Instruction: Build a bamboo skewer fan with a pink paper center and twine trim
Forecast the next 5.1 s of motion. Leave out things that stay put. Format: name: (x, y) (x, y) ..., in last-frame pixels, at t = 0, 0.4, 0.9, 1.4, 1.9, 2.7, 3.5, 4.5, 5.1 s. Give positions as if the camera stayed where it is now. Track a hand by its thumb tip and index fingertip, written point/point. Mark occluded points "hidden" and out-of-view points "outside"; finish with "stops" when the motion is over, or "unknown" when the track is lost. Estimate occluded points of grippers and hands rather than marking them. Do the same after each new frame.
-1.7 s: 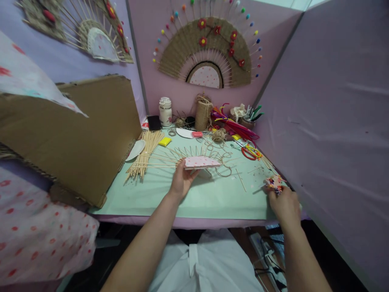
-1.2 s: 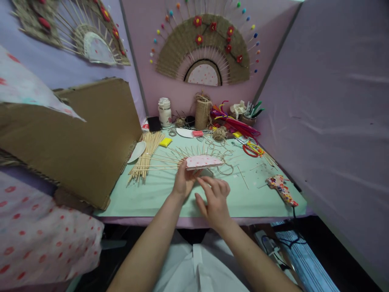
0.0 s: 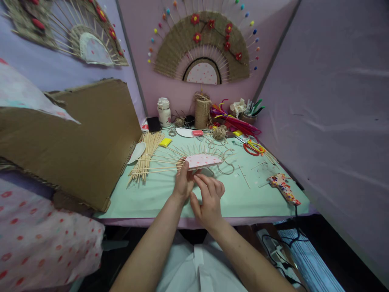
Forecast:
right hand: (194, 191)/(194, 177) (191, 189)/(192, 175) (189, 190)/(192, 175) (190, 190)/(192, 179) (189, 192)/(190, 180) (189, 189)/(191, 179) (200, 189)/(199, 182) (199, 183)/(200, 175) (209, 182)/(208, 173)

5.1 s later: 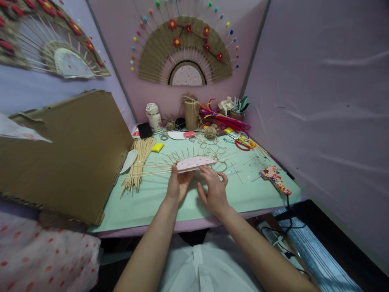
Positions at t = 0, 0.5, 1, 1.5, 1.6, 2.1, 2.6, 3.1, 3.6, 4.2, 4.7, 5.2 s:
right hand: (201, 183)/(199, 174) (216, 174)/(223, 168) (208, 166)/(218, 156) (212, 162)/(217, 162) (213, 163)/(218, 163) (216, 163)/(218, 163) (214, 163)/(219, 164) (217, 162)/(220, 162) (210, 165)/(216, 163) (206, 167)/(216, 163) (204, 168)/(217, 163) (210, 164)/(215, 164)

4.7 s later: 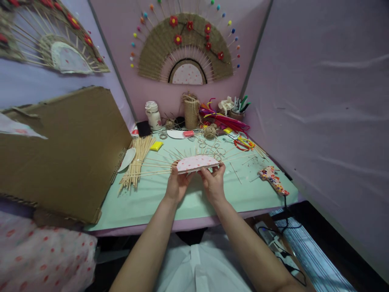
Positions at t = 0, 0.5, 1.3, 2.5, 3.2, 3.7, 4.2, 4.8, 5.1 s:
skewer fan with pink paper center: (197, 163) (194, 162) (179, 163) (159, 178) (147, 181) (145, 181) (162, 186) (169, 177) (180, 187)
loose strand of jute twine: (215, 150) (215, 150) (215, 150) (211, 162) (213, 164) (215, 167) (216, 165) (218, 148) (217, 146)
left hand: (175, 165)/(182, 161) (171, 162)/(181, 160) (182, 165)/(185, 157) (153, 176)/(167, 172) (143, 180)/(154, 176) (141, 179)/(153, 174) (159, 187)/(165, 182) (170, 178)/(168, 174) (188, 191)/(181, 185)
right hand: (203, 168)/(216, 163) (209, 164)/(214, 164) (193, 182)/(197, 175) (211, 168)/(212, 168) (215, 165)/(217, 167) (218, 167)/(219, 169) (219, 160)/(217, 160) (214, 141)/(212, 144) (211, 136)/(212, 136)

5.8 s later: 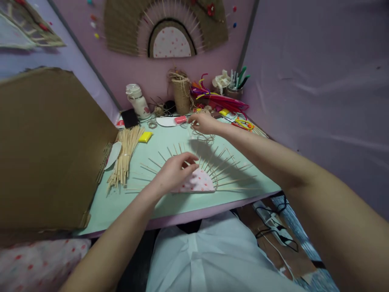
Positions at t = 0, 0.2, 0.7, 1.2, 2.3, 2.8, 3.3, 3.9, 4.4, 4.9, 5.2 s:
skewer fan with pink paper center: (196, 180) (196, 180) (196, 182) (194, 183) (197, 179) (199, 178) (196, 174) (184, 179) (179, 188) (178, 188) (172, 195)
loose strand of jute twine: (203, 135) (201, 141) (201, 140) (202, 139) (199, 140) (198, 139) (199, 141) (199, 141) (199, 141) (199, 141) (195, 141)
left hand: (198, 170)/(200, 165) (214, 173)/(221, 171) (211, 171)/(214, 173) (211, 166)/(211, 170) (204, 162)/(204, 165) (203, 162)/(204, 164) (202, 178)/(201, 172) (190, 183)/(192, 180) (191, 193)/(188, 191) (190, 195)/(189, 194) (186, 203)/(182, 199)
right hand: (193, 126)/(187, 124) (193, 134)/(181, 129) (226, 185)/(220, 181) (219, 192)/(215, 184) (216, 179)/(213, 178) (214, 179)/(212, 172) (212, 180)/(211, 170) (201, 186)/(201, 170) (209, 161)/(208, 152) (207, 156)/(208, 150) (186, 158)/(191, 153)

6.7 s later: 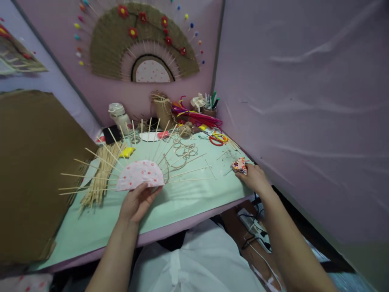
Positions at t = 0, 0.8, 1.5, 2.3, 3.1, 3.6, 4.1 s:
skewer fan with pink paper center: (141, 174) (138, 189) (133, 201) (122, 203) (126, 194) (128, 199) (132, 198)
floral hot glue gun: (241, 167) (190, 208) (184, 199) hidden (186, 208) (185, 212) hidden
left hand: (149, 183)/(146, 178) (149, 194)/(143, 189) (151, 205)/(146, 201) (143, 201)/(125, 192) (138, 199)/(129, 189) (139, 202)/(133, 190) (140, 202)/(138, 192)
right hand: (238, 172)/(245, 166) (188, 222)/(185, 228) (179, 208)/(176, 199) unknown

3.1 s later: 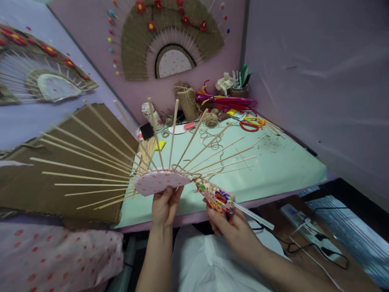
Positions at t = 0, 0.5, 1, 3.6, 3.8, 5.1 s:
skewer fan with pink paper center: (161, 181) (163, 185) (166, 184) (172, 185) (174, 186) (175, 186)
left hand: (170, 185)/(163, 176) (172, 188)/(166, 178) (173, 189)/(170, 179) (180, 188)/(175, 179) (181, 189)/(176, 179) (183, 190)/(179, 180)
right hand: (210, 209)/(208, 220) (209, 211)/(213, 231) unknown

